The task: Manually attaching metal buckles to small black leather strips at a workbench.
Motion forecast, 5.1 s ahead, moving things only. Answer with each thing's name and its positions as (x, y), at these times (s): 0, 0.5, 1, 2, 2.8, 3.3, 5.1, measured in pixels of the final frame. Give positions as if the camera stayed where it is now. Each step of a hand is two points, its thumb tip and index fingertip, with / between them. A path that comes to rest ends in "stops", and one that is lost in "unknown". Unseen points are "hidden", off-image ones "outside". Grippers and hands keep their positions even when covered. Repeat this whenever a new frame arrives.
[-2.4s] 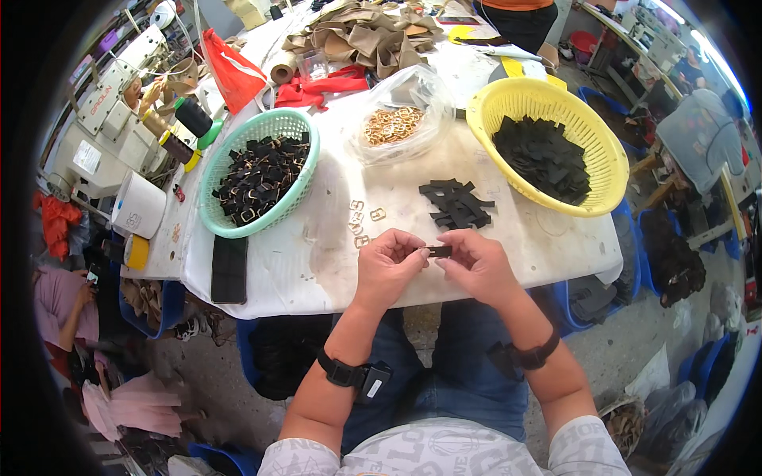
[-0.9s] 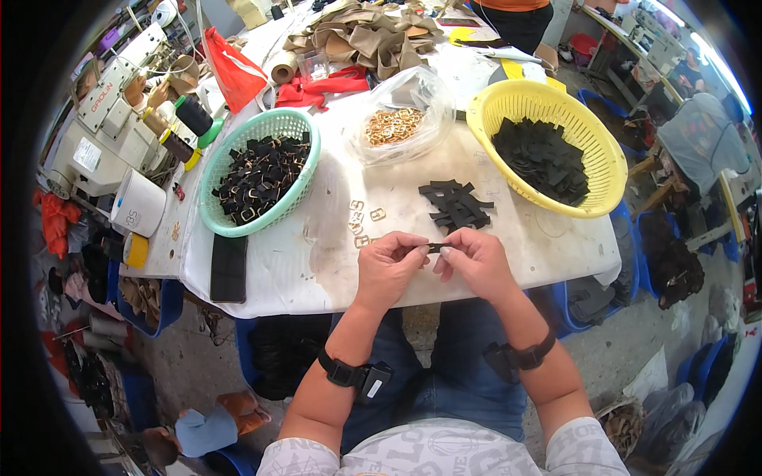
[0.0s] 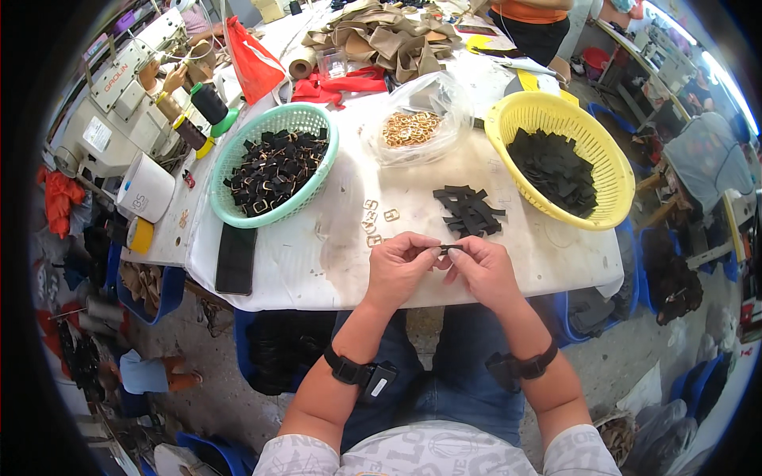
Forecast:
left hand: (433, 250)/(436, 242) (434, 250)/(437, 243) (434, 249)/(437, 242) (431, 250)/(436, 243) (437, 253)/(436, 250) (438, 255)/(434, 256) (447, 265)/(447, 265)
right hand: (452, 252)/(444, 255) (454, 252)/(444, 255) (454, 253)/(445, 257) (448, 250)/(445, 251) (460, 249)/(457, 247) (455, 260)/(453, 257) (467, 263)/(468, 261)

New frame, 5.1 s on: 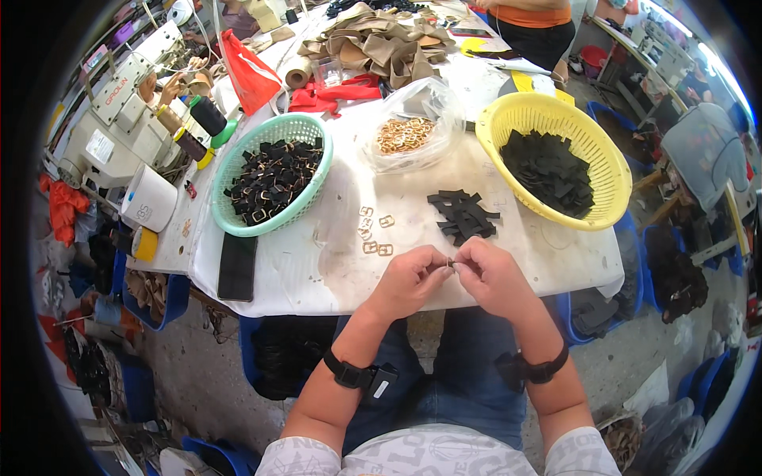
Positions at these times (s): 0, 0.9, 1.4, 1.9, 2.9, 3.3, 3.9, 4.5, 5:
right hand: (462, 266)/(464, 265) (433, 283)/(451, 269) (434, 277)/(457, 278) (439, 273)/(462, 277) (452, 259)/(454, 262) (455, 255)/(457, 257) stops

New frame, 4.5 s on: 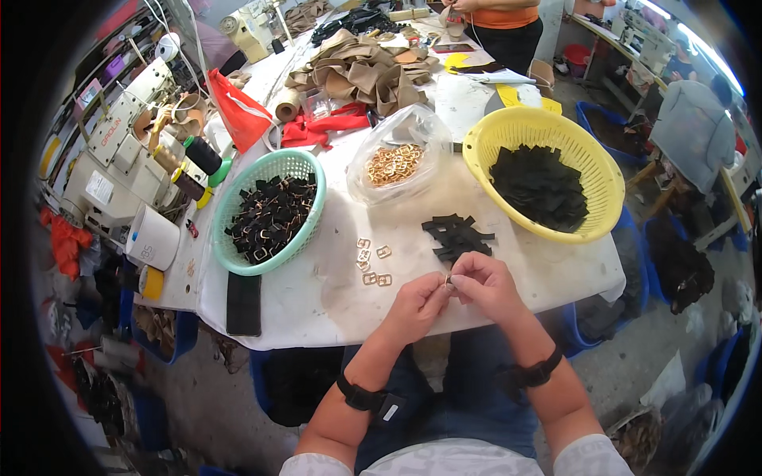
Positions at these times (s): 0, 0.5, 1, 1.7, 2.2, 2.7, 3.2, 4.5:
black leather strip: (449, 280) (450, 283) (448, 284) (456, 288) (456, 292) (453, 295) (457, 295) (446, 286)
gold metal buckle: (448, 280) (449, 283) (445, 285) hidden hidden hidden (453, 294) (445, 286)
left hand: (445, 287)/(449, 298) (450, 291)/(450, 303) (443, 286)/(445, 302) (446, 295)/(449, 300) (442, 298)/(441, 308) (441, 303)/(441, 308) (443, 303)/(440, 314) (440, 289)/(447, 301)
right hand: (454, 281)/(454, 279) (454, 283)/(456, 281) (457, 281)/(454, 279) (436, 292)/(456, 290) (438, 299)/(459, 297) (437, 303)/(454, 300) (440, 299)/(462, 298) (455, 282)/(452, 283)

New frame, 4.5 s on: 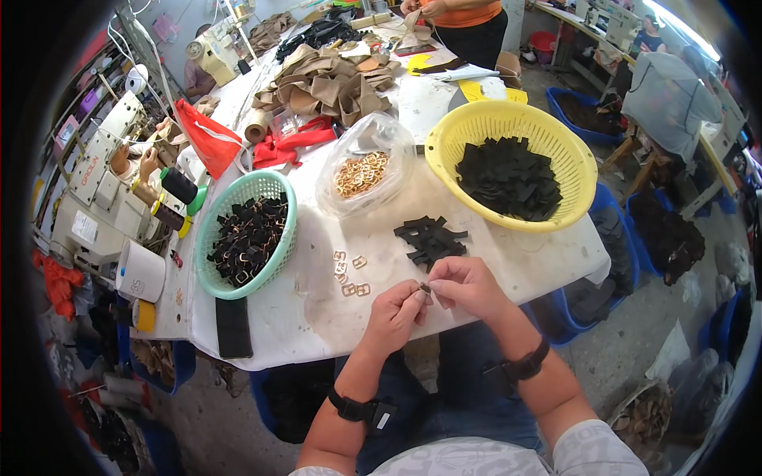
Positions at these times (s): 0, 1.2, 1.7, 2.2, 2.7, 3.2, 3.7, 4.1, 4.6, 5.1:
right hand: (433, 283)/(430, 284) (435, 278)/(432, 283) (434, 277)/(431, 280) (432, 281)/(426, 275) (431, 285)/(425, 279) (429, 286)/(425, 281) (419, 294)/(424, 283) (423, 295)/(428, 286) (424, 295)/(429, 285) (435, 272)/(435, 281)

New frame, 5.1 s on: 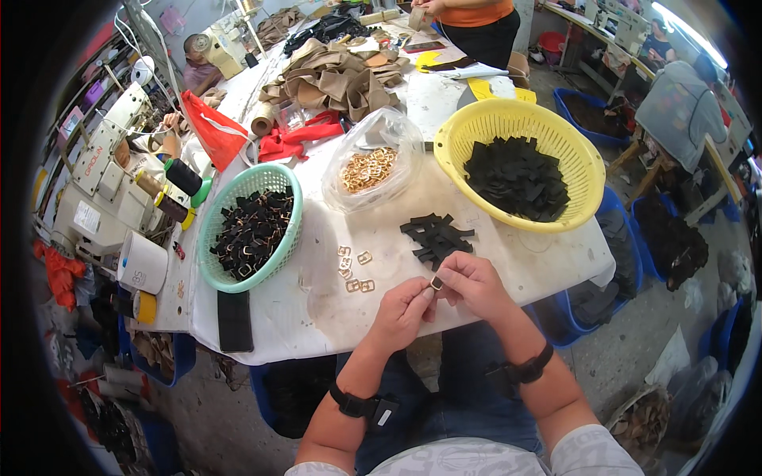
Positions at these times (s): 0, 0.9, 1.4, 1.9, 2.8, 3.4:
black leather strip: (437, 283) (286, 239) (229, 220) hidden hidden hidden
gold metal buckle: (366, 257) (366, 257) (366, 257) (364, 254) (396, 263) (397, 265)
black leather strip: hidden hidden hidden hidden (448, 234) (424, 254)
left hand: (427, 292)/(438, 299) (329, 246)/(334, 248) (241, 218)/(235, 215) (367, 256)/(364, 250) (391, 265)/(393, 249) (392, 269)/(394, 257)
right hand: (441, 270)/(440, 279) (442, 270)/(447, 273) (444, 260)/(447, 268) (473, 253)/(475, 249) (453, 243)/(450, 233) (438, 262)/(434, 252)

